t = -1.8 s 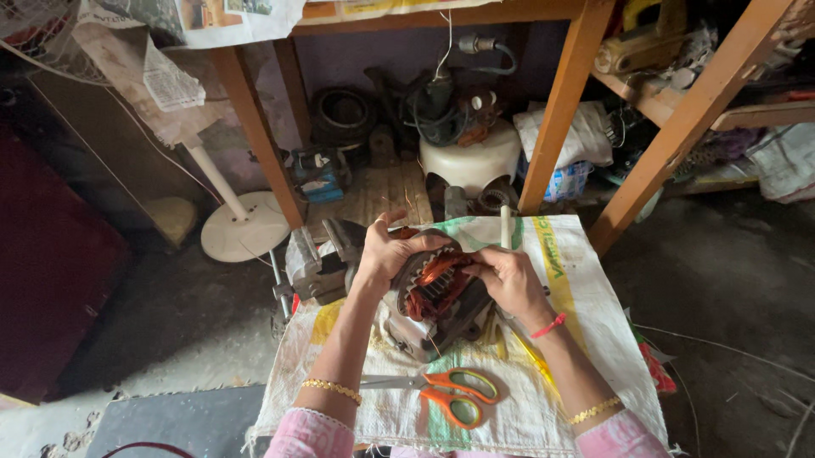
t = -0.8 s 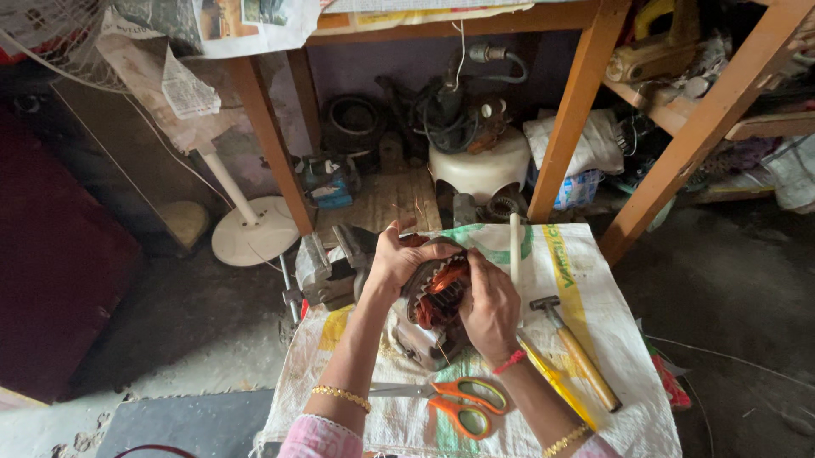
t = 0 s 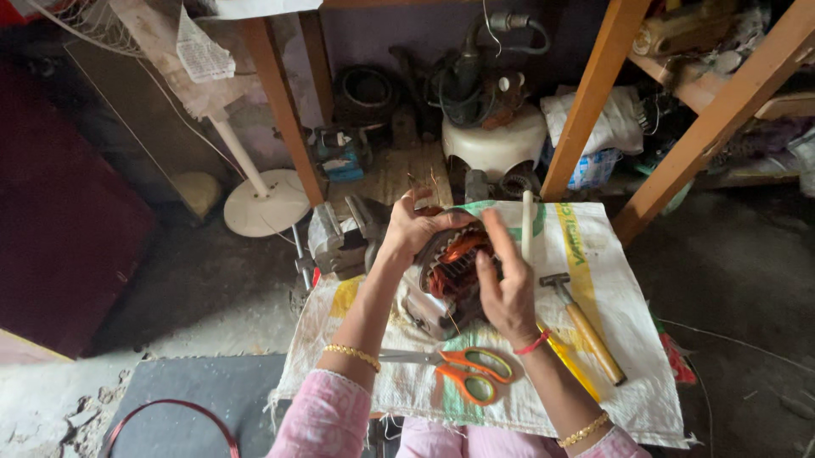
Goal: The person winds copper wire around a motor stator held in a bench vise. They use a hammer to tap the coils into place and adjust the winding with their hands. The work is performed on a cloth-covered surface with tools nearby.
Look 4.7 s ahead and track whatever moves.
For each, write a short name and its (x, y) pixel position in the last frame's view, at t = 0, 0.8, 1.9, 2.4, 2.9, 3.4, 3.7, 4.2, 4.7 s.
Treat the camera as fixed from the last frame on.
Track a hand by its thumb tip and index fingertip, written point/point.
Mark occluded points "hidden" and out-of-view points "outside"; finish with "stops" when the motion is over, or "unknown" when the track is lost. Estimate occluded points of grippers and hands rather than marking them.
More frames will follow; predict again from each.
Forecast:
left hand: (463, 217)/(431, 190) (455, 218)/(419, 196) (396, 294)/(372, 264) (424, 328)/(412, 315) (460, 329)/(395, 282) stops
right hand: (481, 250)/(489, 211) (482, 299)/(507, 271) (483, 298)/(503, 275) (496, 299)/(502, 278) (498, 299)/(516, 277) (511, 307)/(542, 281) (503, 310)/(527, 283) (505, 305)/(525, 291) (505, 305)/(523, 293)

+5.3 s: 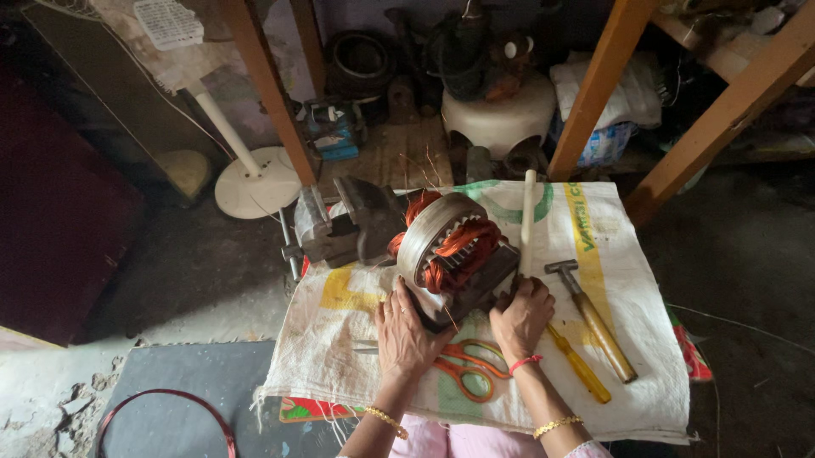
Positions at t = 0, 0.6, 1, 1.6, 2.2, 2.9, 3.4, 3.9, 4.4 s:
right hand: (508, 296)/(523, 282) (507, 296)/(522, 283) (506, 297)/(520, 282) (506, 298)/(521, 283) (506, 295)/(520, 283) (506, 297)/(519, 280) (506, 298)/(520, 283) (505, 296)/(521, 282) (485, 278)/(498, 253)

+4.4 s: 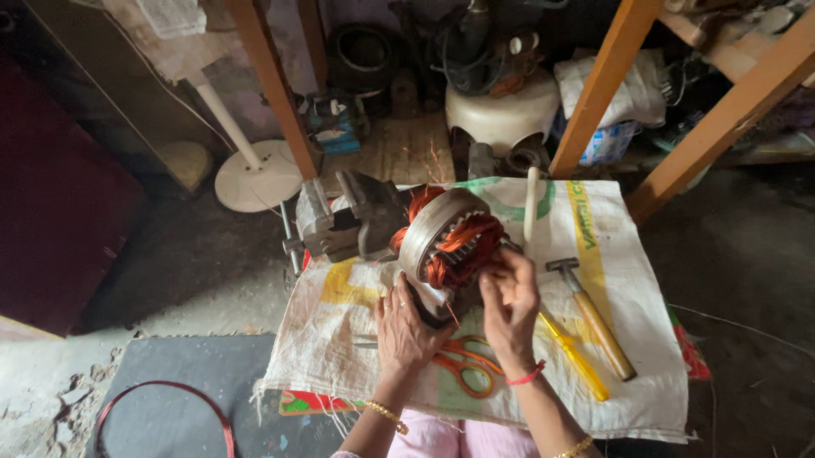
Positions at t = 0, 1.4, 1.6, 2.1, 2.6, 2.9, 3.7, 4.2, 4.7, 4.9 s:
left hand: (456, 324)/(396, 273) (498, 207)/(488, 202) (496, 207)/(483, 201) (489, 208)/(488, 199) (491, 208)/(490, 197) (488, 207)/(488, 200) (494, 209)/(488, 199) stops
right hand: (486, 275)/(500, 250) (483, 262)/(489, 243) (495, 265)/(511, 243) (475, 272)/(470, 246) (475, 281)/(476, 248) (480, 276)/(477, 245) (498, 272)/(483, 252) (519, 278)/(524, 273) (516, 317)/(505, 292) (523, 316)/(507, 297)

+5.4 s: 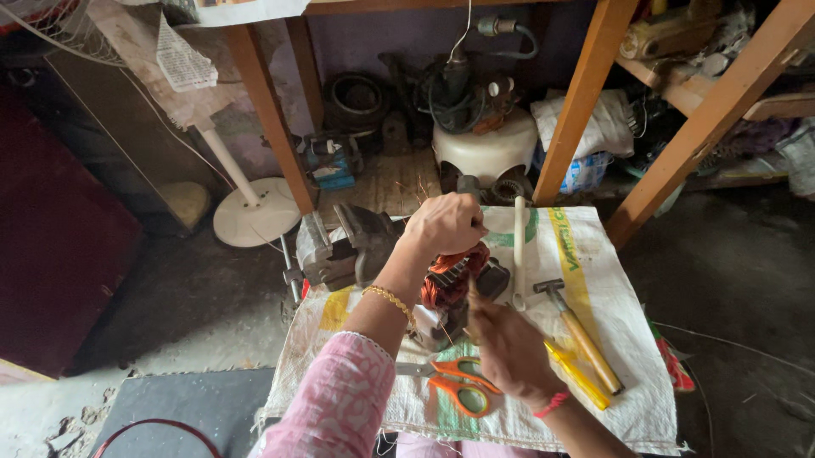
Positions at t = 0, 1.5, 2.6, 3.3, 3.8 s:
small screwdriver with dull yellow handle: (475, 300) hidden (515, 296) (492, 267) (488, 262)
right hand: (477, 330)/(470, 309) (454, 314)/(446, 293) (514, 303)/(519, 290) (490, 266)/(492, 260) (479, 263)/(491, 259)

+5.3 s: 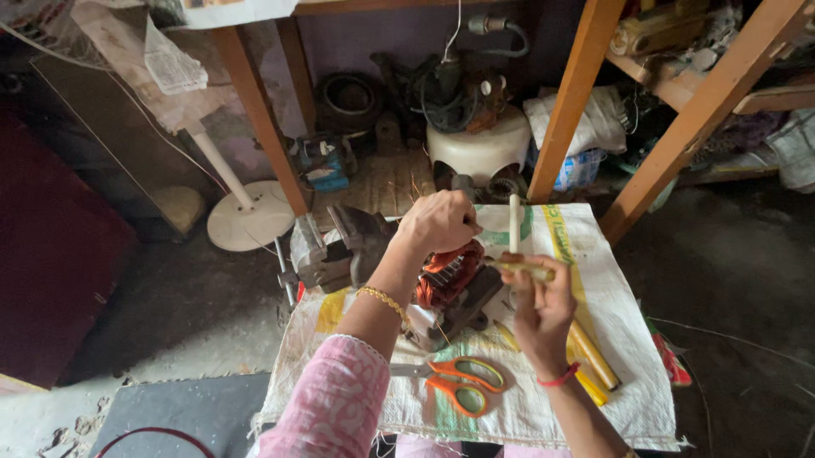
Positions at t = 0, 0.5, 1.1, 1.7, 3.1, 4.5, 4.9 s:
small screwdriver with dull yellow handle: (523, 268) (482, 291) (482, 308) (549, 271) (488, 262) (508, 273) (519, 327)
right hand: (518, 275)/(524, 262) (481, 295)/(482, 278) (487, 314)/(475, 291) (535, 266)/(543, 261) (466, 269)/(477, 261) (485, 272)/(500, 254) (499, 316)/(496, 323)

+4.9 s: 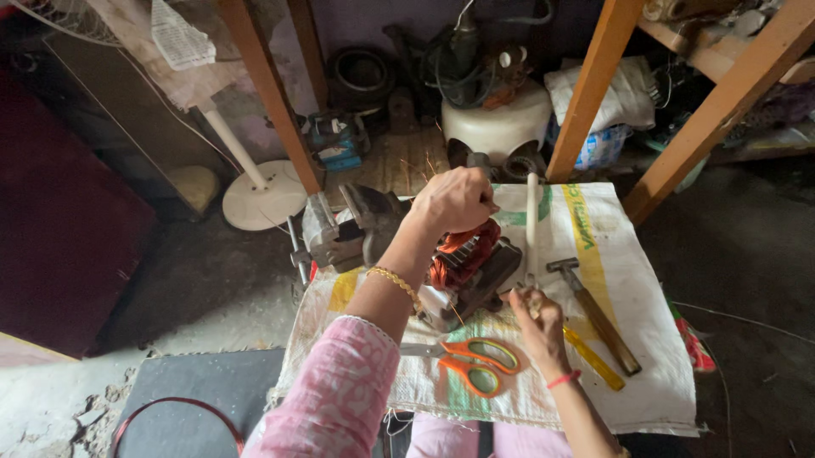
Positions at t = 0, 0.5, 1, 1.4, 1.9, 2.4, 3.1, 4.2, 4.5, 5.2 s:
motor stator with copper windings: (458, 244) (458, 244) (461, 242) (460, 241) (452, 249) (449, 235) (438, 238) (438, 239) (436, 237) (447, 238)
small screwdriver with dull yellow handle: (534, 305) (527, 320) (530, 323) (530, 323) (530, 323) (530, 323) (530, 323) (530, 323) (530, 323) hidden
left hand: (490, 208)/(486, 203) (492, 210)/(486, 202) (493, 210)/(488, 200) (493, 213)/(491, 204) (493, 180)/(491, 174) (413, 264)/(404, 248) (419, 287)/(396, 259) (429, 298)/(388, 243) (426, 255)/(325, 224) (488, 240)/(450, 179)
right hand: (513, 294)/(510, 302) (509, 335)/(510, 314) (531, 324)/(526, 298) (441, 299)/(444, 304) (473, 252)/(490, 200) (473, 234)/(478, 196) (479, 223)/(454, 183) (454, 276)/(456, 253) (450, 281)/(447, 264) (514, 253)/(510, 244)

